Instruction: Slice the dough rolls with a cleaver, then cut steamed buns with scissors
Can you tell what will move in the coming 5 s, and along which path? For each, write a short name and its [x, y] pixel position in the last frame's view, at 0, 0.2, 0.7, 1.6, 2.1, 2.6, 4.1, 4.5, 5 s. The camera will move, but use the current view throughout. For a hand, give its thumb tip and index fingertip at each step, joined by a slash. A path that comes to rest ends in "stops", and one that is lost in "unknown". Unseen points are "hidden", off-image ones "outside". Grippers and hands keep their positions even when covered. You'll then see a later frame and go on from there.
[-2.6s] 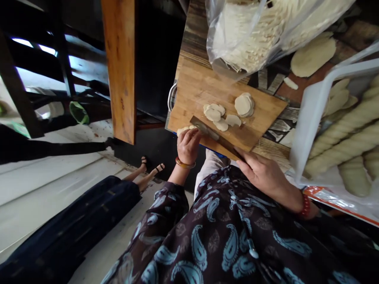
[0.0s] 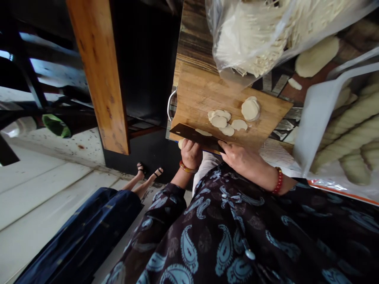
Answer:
cleaver with dark blade and wooden handle: [198, 138] [209, 142] [230, 131] [230, 127] [282, 93] hidden [220, 151] [219, 149] [215, 146]
twisted pale dough roll: [183, 143] [184, 144] [203, 138] [210, 139] [215, 140] [209, 138] [207, 135] stops
thin oval dough slice: [204, 132] [204, 132] hidden hidden [221, 124] [218, 121] stops
left hand: [200, 144]/[203, 146] [200, 145]/[203, 144] [204, 145]/[208, 139] [212, 133]/[216, 132] [219, 123]/[213, 122] [202, 129]/[202, 123] [207, 147]/[205, 150] stops
right hand: [222, 154]/[219, 143] [232, 155]/[228, 145] [254, 152]/[247, 148] [257, 153]/[265, 170] [292, 141]/[295, 160] unknown

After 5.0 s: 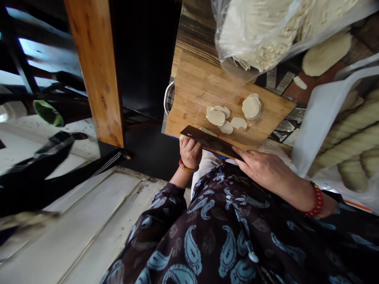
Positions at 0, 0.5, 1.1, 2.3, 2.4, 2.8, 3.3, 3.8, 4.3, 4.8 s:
cleaver with dark blade and wooden handle: [211, 143] [206, 137] [202, 138] [282, 136] [280, 133] [271, 130] [272, 126] [276, 127] [288, 125] [240, 149]
twisted pale dough roll: [203, 131] [183, 137] hidden [202, 141] [202, 141] [202, 141] [202, 141] [202, 141] [198, 141] [200, 134]
small pile of dough slices: [217, 115] [217, 115] [217, 115] [217, 115] [217, 115] [215, 114] [216, 114] [209, 88] [208, 94] [208, 94]
left hand: [202, 143]/[203, 147] [199, 142]/[203, 144] [198, 141]/[200, 146] [200, 123]/[198, 121] [201, 123]/[200, 121] [205, 118]/[207, 110] [207, 116]/[209, 108] [198, 101]/[203, 82] [192, 123]/[181, 101] [193, 142]/[193, 129]
right hand: [236, 161]/[232, 148] [230, 155]/[227, 144] [227, 154]/[225, 144] [295, 176]/[289, 185] [294, 175]/[287, 185] [289, 174]/[280, 183] [286, 169]/[279, 180] [287, 169]/[281, 181] [298, 172]/[289, 181] [262, 172]/[255, 159]

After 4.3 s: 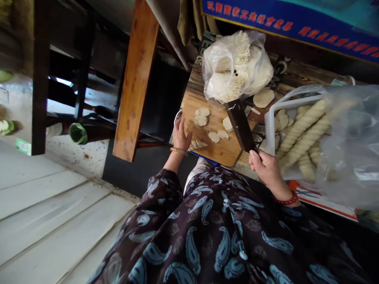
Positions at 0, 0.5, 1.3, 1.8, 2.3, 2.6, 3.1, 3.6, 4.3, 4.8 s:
cleaver with dark blade and wooden handle: [241, 127] [224, 151] [226, 139] [215, 147] [212, 148] [211, 147] [210, 147] [209, 145] [205, 142] [203, 141]
left hand: [192, 133]/[186, 119] [192, 149]/[193, 140] [199, 146]/[198, 136] [201, 146]/[204, 149] [201, 146]/[202, 152] [200, 147]/[202, 151] [200, 147]/[201, 153] [200, 146]/[202, 152] [200, 146]/[203, 148] [200, 146]/[203, 147]
right hand: [250, 152]/[251, 163] [240, 165]/[236, 159] [240, 156]/[237, 149] [233, 162]/[230, 152] [231, 161]/[228, 152] [229, 160]/[227, 152] [229, 159]/[227, 151] [227, 157]/[224, 150] [222, 152]/[220, 146] [220, 150]/[218, 145]

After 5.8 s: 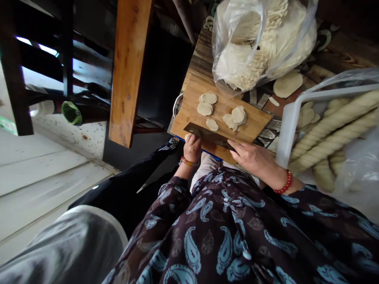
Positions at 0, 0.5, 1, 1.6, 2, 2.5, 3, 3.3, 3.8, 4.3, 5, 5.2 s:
cleaver with dark blade and wooden handle: [208, 136] [208, 142] [207, 141] [204, 138] [200, 135] [199, 134] [199, 134] [212, 131] [206, 142] [205, 141] [200, 136] [198, 135]
twisted pale dough roll: [189, 137] [201, 132] [200, 132] [188, 140] [187, 138] [187, 137] [187, 137] [201, 134] [200, 134] [201, 134] [186, 137] [186, 137]
right hand: [232, 152]/[228, 142] [233, 158]/[228, 147] [230, 156]/[227, 146] [226, 152]/[223, 144] [223, 149]/[221, 141] [218, 146]/[217, 139] [221, 147]/[219, 140] [231, 146]/[228, 139] [229, 157]/[225, 147] [227, 156]/[224, 147] [221, 150]/[219, 143] [219, 148]/[218, 142]

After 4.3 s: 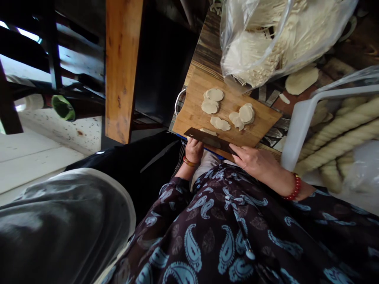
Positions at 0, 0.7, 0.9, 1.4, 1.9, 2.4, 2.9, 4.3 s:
cleaver with dark blade and wooden handle: [210, 140] [204, 135] [203, 134] [198, 133] [212, 135] [209, 142] [208, 140] [209, 132]
twisted pale dough roll: [204, 132] [190, 136] [189, 136] [190, 137] [195, 135] [203, 132] [203, 131] [199, 134]
left hand: [200, 142]/[203, 146] [200, 141]/[204, 144] [200, 141]/[204, 143] [202, 141]/[206, 143] [200, 141]/[205, 139] [198, 142]/[201, 146] [199, 142]/[202, 146] [199, 141]/[205, 137]
right hand: [234, 157]/[230, 147] [227, 150]/[225, 143] [225, 148]/[224, 142] [221, 146]/[219, 138] [236, 153]/[232, 144] [234, 158]/[230, 148] [232, 155]/[229, 148] [230, 147]/[229, 143]

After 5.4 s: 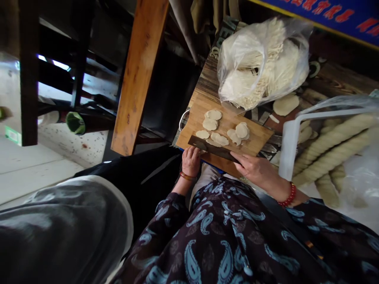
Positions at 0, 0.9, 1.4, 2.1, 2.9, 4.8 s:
cleaver with dark blade and wooden handle: [213, 150] [215, 151] [212, 153] [224, 156] [264, 139] [259, 166]
left hand: [199, 155]/[201, 149] [199, 153]/[196, 146] [195, 148]/[202, 149] [213, 160]/[215, 154] [200, 140]/[201, 136] [215, 138]/[218, 133]
right hand: [236, 163]/[230, 153] [241, 167]/[234, 157] [235, 172]/[243, 184] [245, 176]/[253, 192] [276, 170]/[278, 185] [249, 195]/[237, 208]

